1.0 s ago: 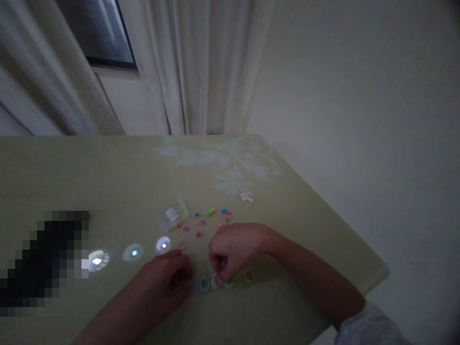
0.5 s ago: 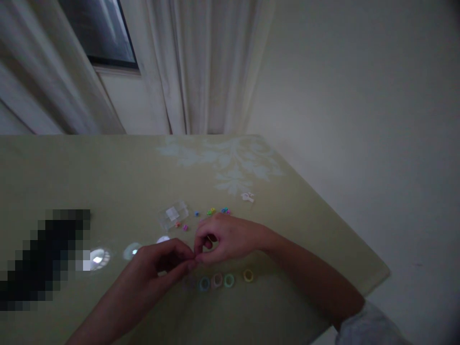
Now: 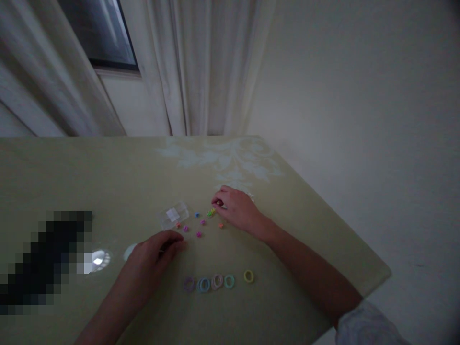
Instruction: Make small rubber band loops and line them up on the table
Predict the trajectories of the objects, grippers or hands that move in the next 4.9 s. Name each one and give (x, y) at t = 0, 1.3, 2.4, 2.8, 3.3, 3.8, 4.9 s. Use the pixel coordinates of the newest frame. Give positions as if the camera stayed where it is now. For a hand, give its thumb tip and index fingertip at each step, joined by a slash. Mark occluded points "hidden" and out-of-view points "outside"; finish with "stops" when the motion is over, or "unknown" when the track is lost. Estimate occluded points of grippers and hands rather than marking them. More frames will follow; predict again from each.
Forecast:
coral hair tie: (183, 245) hidden hidden hidden hidden hidden (180, 288)
left hand: (183, 242)/(183, 245) (177, 255)/(182, 260) (173, 278)/(178, 282) (170, 283)/(176, 285) (171, 283)/(178, 288) (177, 283)/(183, 278) (191, 233)/(193, 218)
right hand: (214, 205)/(213, 208) (211, 215)/(212, 215) (217, 285)/(217, 277) (217, 281)/(218, 273) (226, 261)/(225, 259) (235, 213)/(234, 209) (208, 234)/(208, 201)

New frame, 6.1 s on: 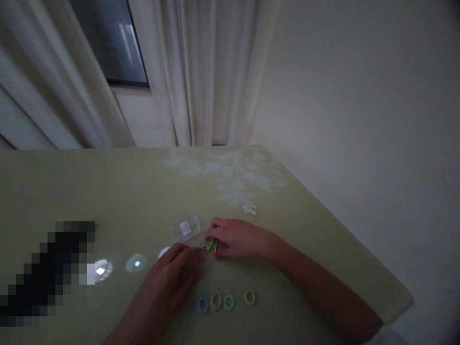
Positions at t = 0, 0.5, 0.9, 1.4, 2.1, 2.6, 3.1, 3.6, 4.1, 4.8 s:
clear plastic box: (186, 228) (186, 228) (186, 228) (186, 233) (201, 240) (200, 240) (200, 238) (201, 240) (203, 251) (205, 247)
yellow bead: (211, 243) hidden hidden hidden hidden hidden hidden hidden hidden (221, 253)
green bead: (208, 248) (206, 254) hidden hidden (221, 260) stops
left hand: (198, 269)/(203, 258) (199, 260)/(202, 260) (198, 263)/(201, 260) (176, 245)/(181, 240) (194, 267)/(203, 264) (194, 264)/(202, 265) (186, 242)/(188, 235) (188, 238)/(189, 231) (188, 242)/(190, 231) (194, 270)/(198, 275)
right hand: (215, 256)/(209, 246) (203, 264)/(202, 255) (203, 264)/(206, 257) (221, 256)/(213, 259) (217, 264)/(221, 255) (208, 262)/(209, 260) (196, 265)/(202, 261) (199, 267)/(206, 265) (199, 239)/(195, 238) (236, 258)/(237, 252)

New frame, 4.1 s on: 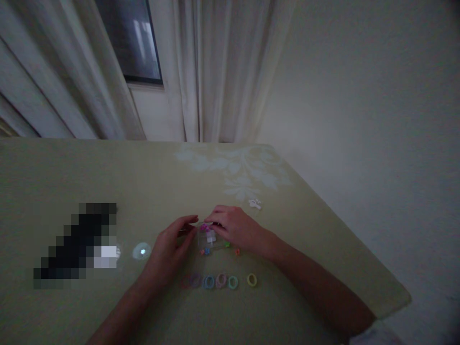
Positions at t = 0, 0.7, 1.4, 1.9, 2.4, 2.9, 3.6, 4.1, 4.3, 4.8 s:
blue bead: (207, 252) (207, 252) (207, 252) (207, 252) (207, 252) (207, 252) (208, 247) (203, 237) stops
orange bead: (237, 252) (237, 252) (231, 247) (226, 243) (208, 233) (218, 217) (216, 227) stops
left hand: (197, 228)/(199, 219) (202, 254)/(205, 259) (201, 263)/(207, 268) (204, 252)/(207, 253) (206, 240)/(205, 235) (201, 242)/(202, 245) (203, 250)/(207, 250) (200, 240)/(204, 234) stops
right hand: (207, 227)/(203, 225) (240, 247)/(241, 242) (235, 250)/(235, 244) (228, 246)/(227, 247) (207, 239)/(205, 235) (218, 220)/(215, 220) (238, 237)/(231, 229) (231, 238)/(229, 237) (235, 233)/(231, 234) (218, 231)/(214, 230)

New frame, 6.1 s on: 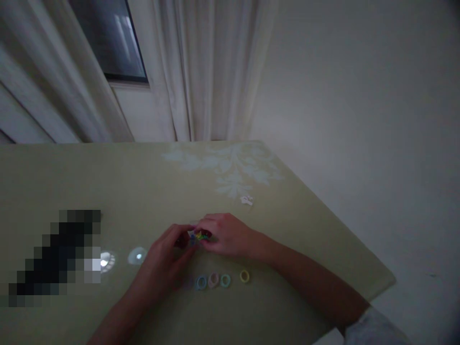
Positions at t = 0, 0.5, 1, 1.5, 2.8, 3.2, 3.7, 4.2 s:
yellow bead: (199, 235) (205, 230) (207, 222) (209, 233) hidden hidden hidden (208, 239)
right hand: (199, 244)/(195, 236) (206, 237)/(200, 232) (209, 231)/(206, 224) (212, 238)/(208, 234) (192, 229)/(196, 228) (193, 228)/(196, 226) (195, 226)/(195, 226) (230, 235)/(229, 227)

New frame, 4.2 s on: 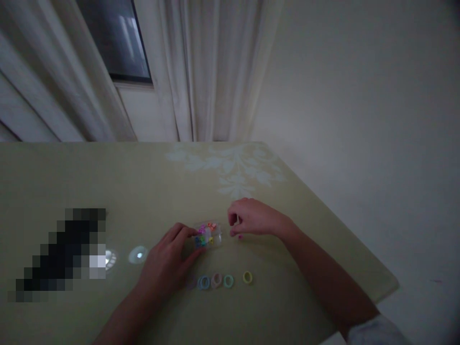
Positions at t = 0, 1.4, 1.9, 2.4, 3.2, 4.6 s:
clear plastic box: (208, 235) (202, 240) (198, 243) (196, 239) (193, 233) (193, 233)
left hand: (200, 244)/(198, 238) (198, 246)/(196, 222) (193, 241)/(193, 215) (192, 239)/(192, 218) (190, 241)/(190, 223) (191, 240)/(191, 222)

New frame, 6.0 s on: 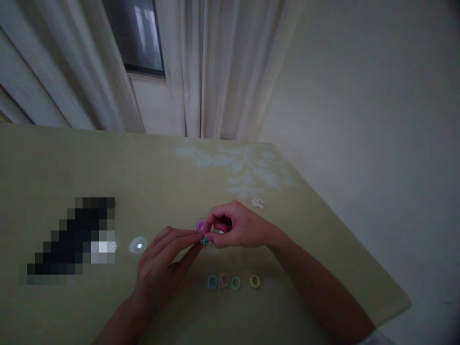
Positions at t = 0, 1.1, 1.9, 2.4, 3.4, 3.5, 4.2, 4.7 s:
clear plastic lid: hidden hidden hidden hidden (213, 226) (210, 227) (210, 228) (233, 206)
left hand: (199, 241)/(206, 239) (202, 244)/(202, 243) (202, 235)/(200, 238) (205, 242)/(200, 217) (197, 239)/(195, 211) stops
right hand: (206, 241)/(203, 237) (205, 244)/(196, 242) (203, 240)/(197, 238) (220, 229)/(215, 230) (216, 243)/(201, 216) (213, 244)/(197, 220) (204, 244)/(198, 214) (234, 217)/(228, 196)

